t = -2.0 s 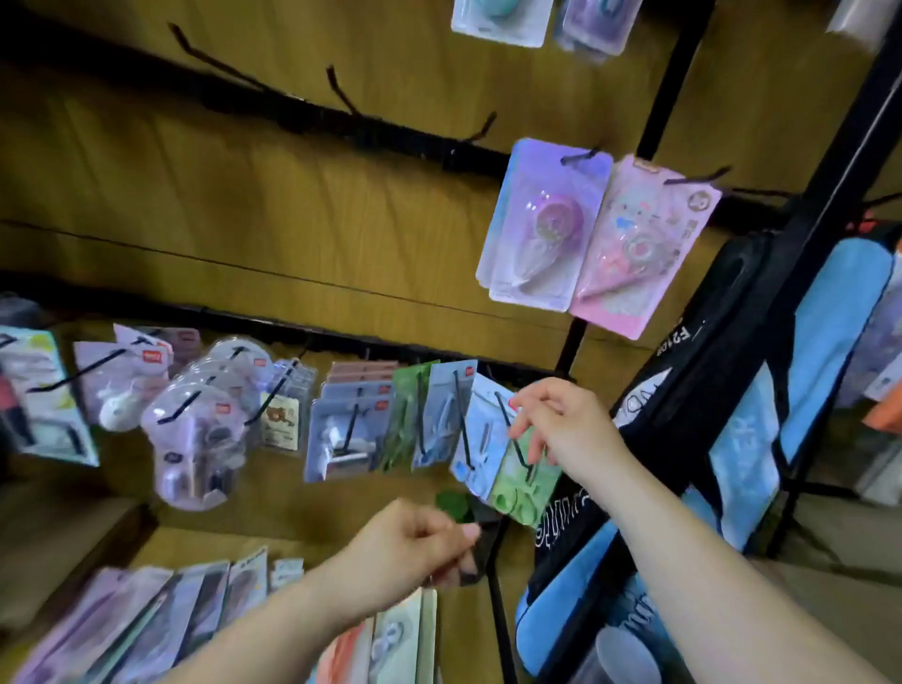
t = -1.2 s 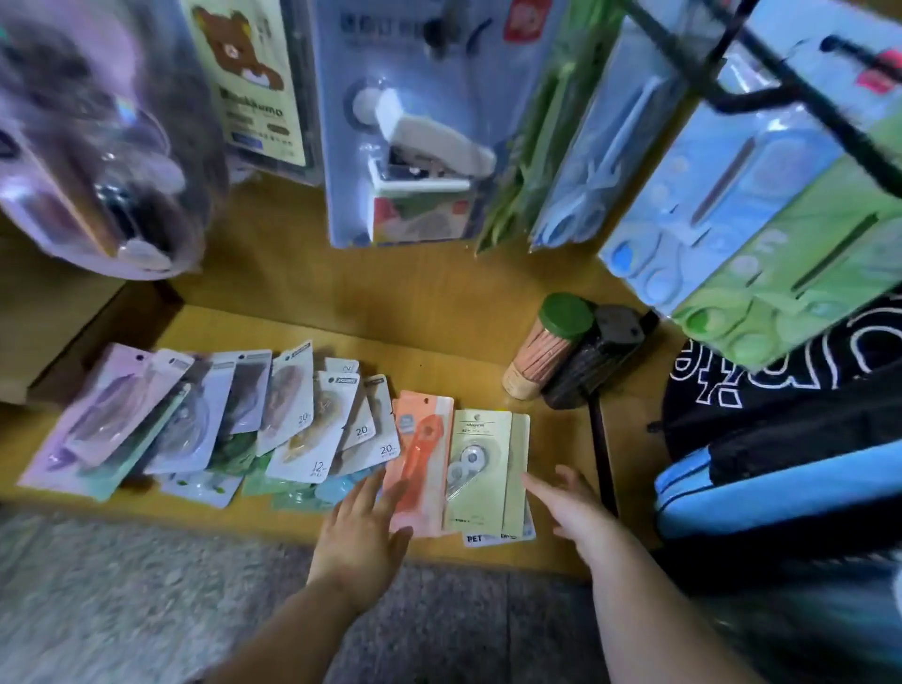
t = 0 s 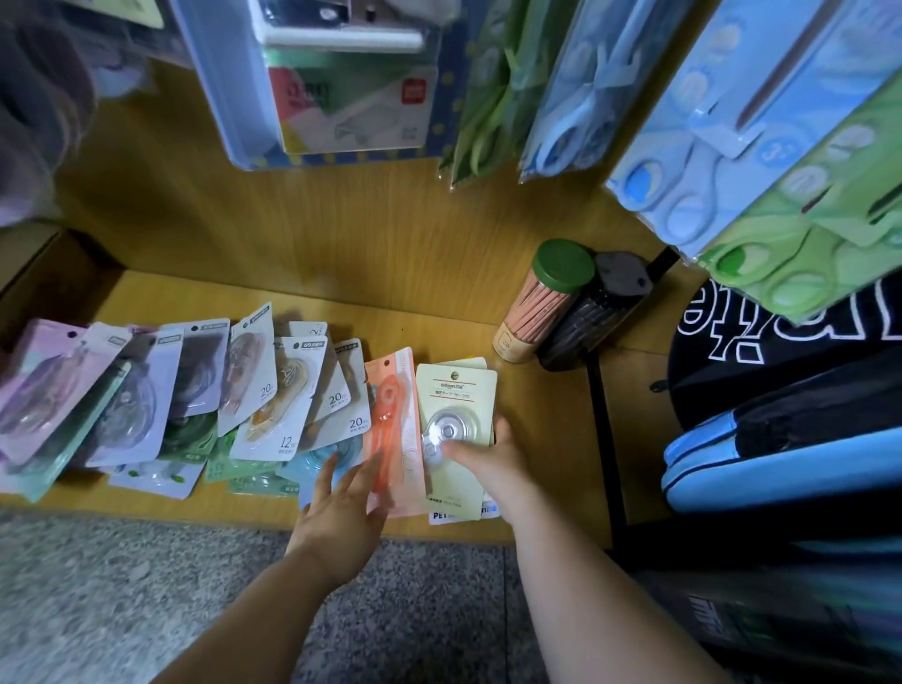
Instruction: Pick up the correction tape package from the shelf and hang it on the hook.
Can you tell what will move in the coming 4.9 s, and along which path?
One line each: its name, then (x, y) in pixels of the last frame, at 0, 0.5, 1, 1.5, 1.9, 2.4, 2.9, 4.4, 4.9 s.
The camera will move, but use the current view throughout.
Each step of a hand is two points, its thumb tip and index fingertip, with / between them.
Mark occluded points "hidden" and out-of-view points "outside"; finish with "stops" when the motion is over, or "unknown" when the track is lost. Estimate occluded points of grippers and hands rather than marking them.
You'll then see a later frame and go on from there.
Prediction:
beige correction tape package: (454, 437) (551, 399) (546, 539) hidden hidden hidden hidden hidden hidden
left hand: (383, 488)/(375, 432) (385, 477)/(371, 424) (427, 517)/(481, 493) unknown
right hand: (444, 443)/(464, 419) (537, 399)/(555, 389) (525, 497)/(524, 418) unknown

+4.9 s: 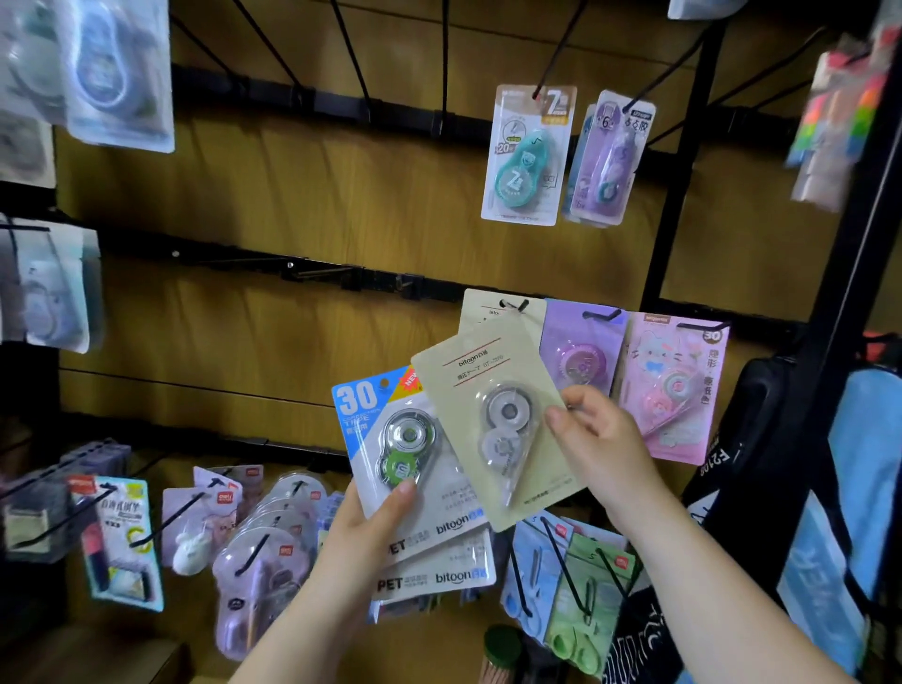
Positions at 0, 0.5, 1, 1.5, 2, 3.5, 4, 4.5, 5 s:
beige correction tape package: (500, 420) (534, 391) (496, 362) (491, 350) stops
blue and white 30 correction tape package: (409, 458) (406, 457) (392, 457) (402, 456) (409, 459) (404, 347) (391, 294) hidden hidden
blue and white 30 correction tape package: (437, 564) (435, 565) (415, 569) (425, 569) (423, 575) (291, 495) (358, 413) (392, 355) (396, 362)
left hand: (413, 480)/(415, 457) (410, 484)/(409, 465) (400, 482)/(395, 463) (403, 484)/(406, 463) (412, 502)/(405, 463) (284, 495)/(277, 459) (352, 435)/(340, 406) (371, 382)/(370, 392) (373, 391)/(371, 418)
right hand: (542, 403)/(543, 411) (577, 379)/(576, 389) (534, 365)/(541, 383) (441, 417)/(447, 408) (441, 430)/(449, 435) (435, 336)/(450, 326) (380, 328)/(392, 346) (417, 279)/(417, 301) (421, 291)/(431, 309)

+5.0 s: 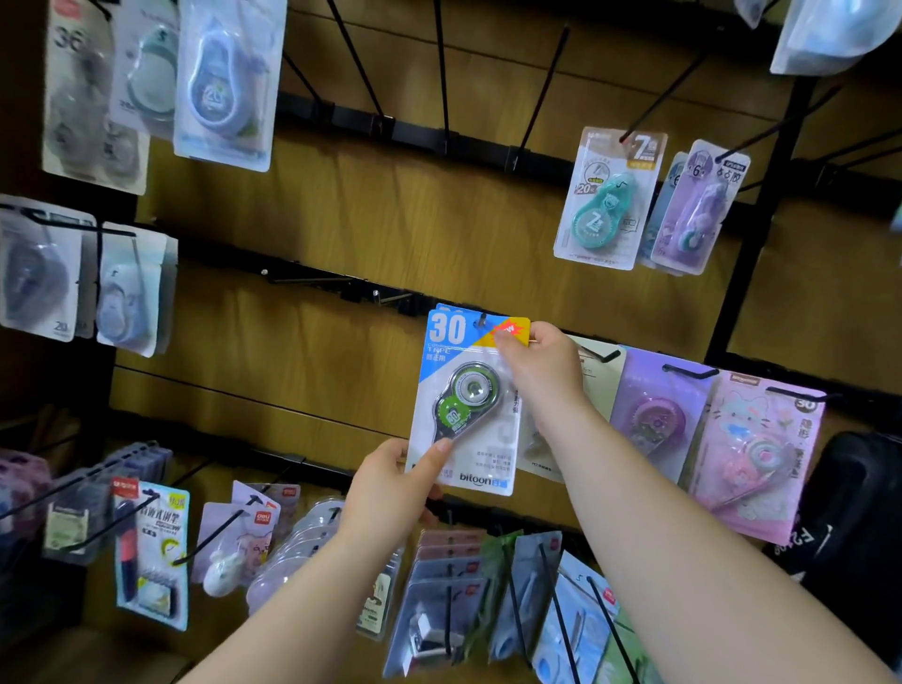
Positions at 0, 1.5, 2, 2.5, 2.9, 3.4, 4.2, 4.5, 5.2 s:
orange correction tape package: hidden outside outside outside outside outside outside (746, 598) (867, 336)
orange correction tape package: hidden hidden hidden hidden hidden hidden outside (629, 539) (676, 385)
orange correction tape package: hidden hidden hidden hidden hidden hidden outside (602, 534) (621, 356)
left hand: (442, 429)/(437, 458) outside outside outside outside outside outside outside/(640, 596) (704, 460)/(658, 406)
right hand: (497, 328)/(510, 349) outside outside outside outside outside outside (679, 591)/(691, 555) (832, 339)/(835, 301)

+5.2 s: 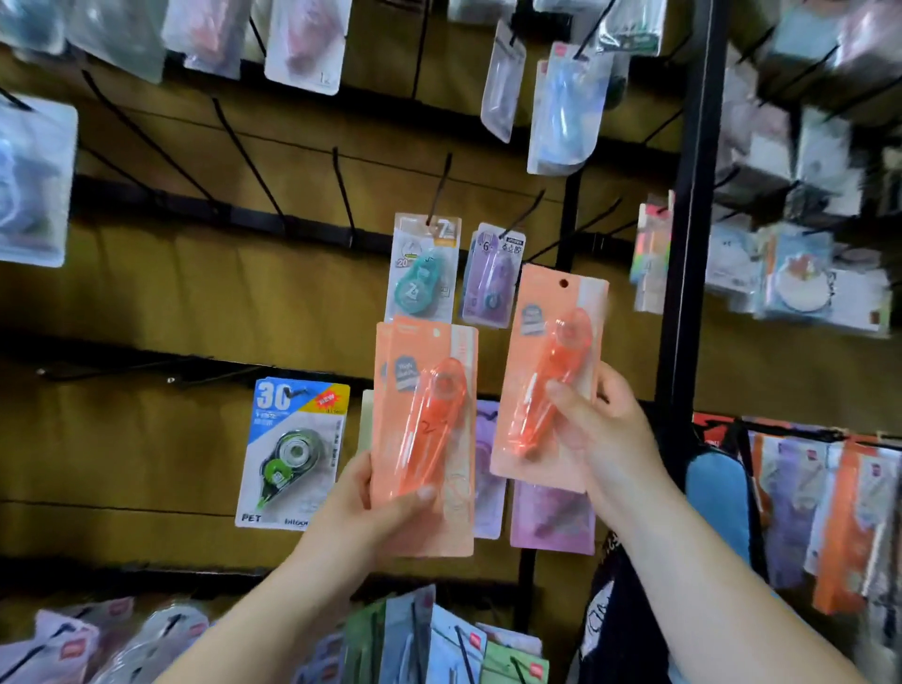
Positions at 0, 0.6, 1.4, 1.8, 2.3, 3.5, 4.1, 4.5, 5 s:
orange correction tape package: (550, 378) (616, 276) (575, 297) (535, 314) stops
orange correction tape package: (428, 434) (416, 408) (418, 400) (456, 379) (540, 335) (597, 291) (569, 293) stops
orange correction tape package: (382, 416) (373, 391) (381, 378) (412, 355) (466, 377) (438, 383) (439, 376) (495, 357) (618, 311)
left hand: (440, 497)/(427, 454) (419, 457)/(412, 420) (432, 444)/(407, 419) (473, 448)/(452, 395) (473, 454)/(466, 405) (443, 452)/(436, 408) (444, 449)/(442, 400) (489, 441)/(475, 411) (445, 414)/(435, 387)
right hand: (540, 382)/(551, 350) (605, 267)/(612, 257) (574, 294)/(609, 288) (481, 389)/(495, 396) (578, 345)/(580, 353) (630, 296)/(628, 296) (561, 324)/(584, 295) (507, 376)/(503, 382) (638, 319)/(626, 322)

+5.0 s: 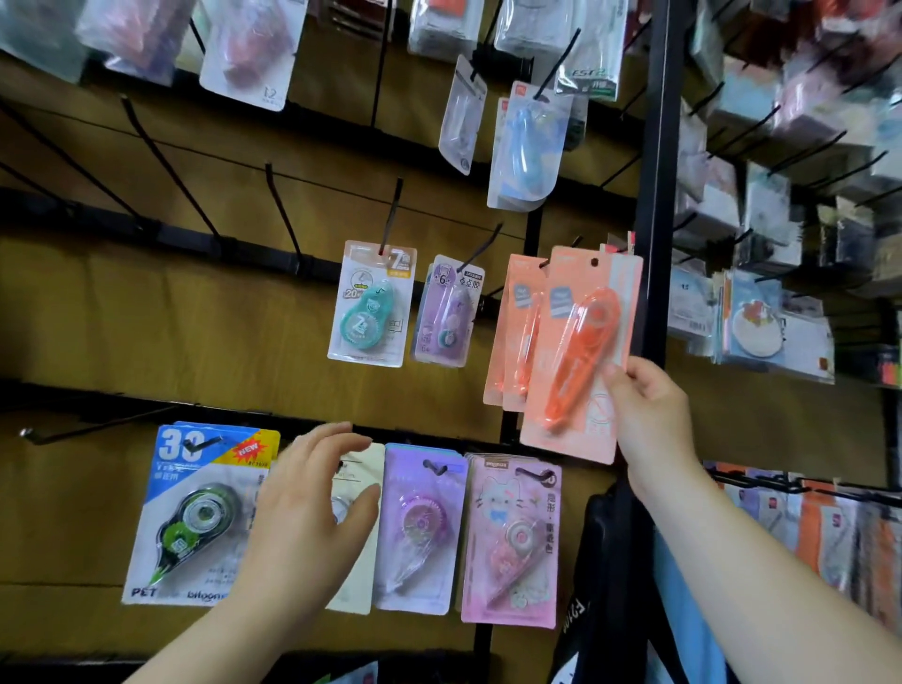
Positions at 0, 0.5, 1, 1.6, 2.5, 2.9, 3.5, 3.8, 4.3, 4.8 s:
orange correction tape package: (581, 354) (578, 322) (569, 321) (531, 334) (537, 331) stops
left hand: (382, 472)/(375, 437) (368, 485)/(366, 436) (371, 497)/(371, 446) (365, 503)/(364, 451) outside outside outside outside outside outside
right hand: (601, 362)/(588, 366) (603, 325)/(586, 327) (596, 325)/(575, 327) (559, 341)/(545, 345) outside outside outside outside outside outside

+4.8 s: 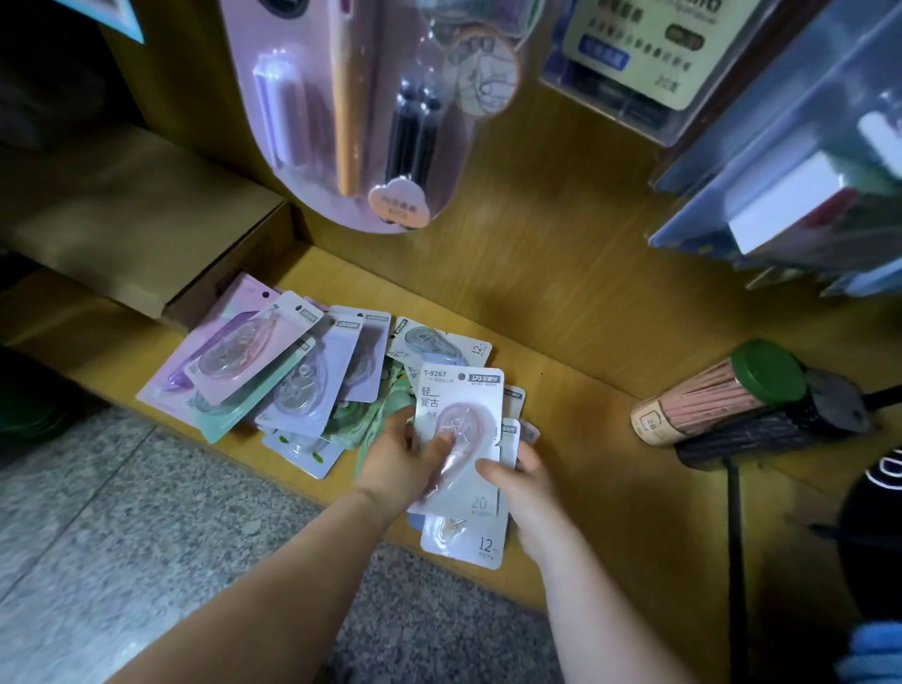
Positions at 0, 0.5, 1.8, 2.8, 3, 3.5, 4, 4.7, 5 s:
white package with pink correction tape: (458, 437) (483, 449) hidden hidden hidden hidden hidden hidden hidden
white 12m package with yellow correction tape: (465, 529) (489, 561) hidden hidden hidden hidden hidden hidden hidden
left hand: (448, 426)/(426, 411) (479, 453)/(468, 447) unknown
right hand: (474, 462)/(476, 437) (504, 474)/(504, 449) unknown

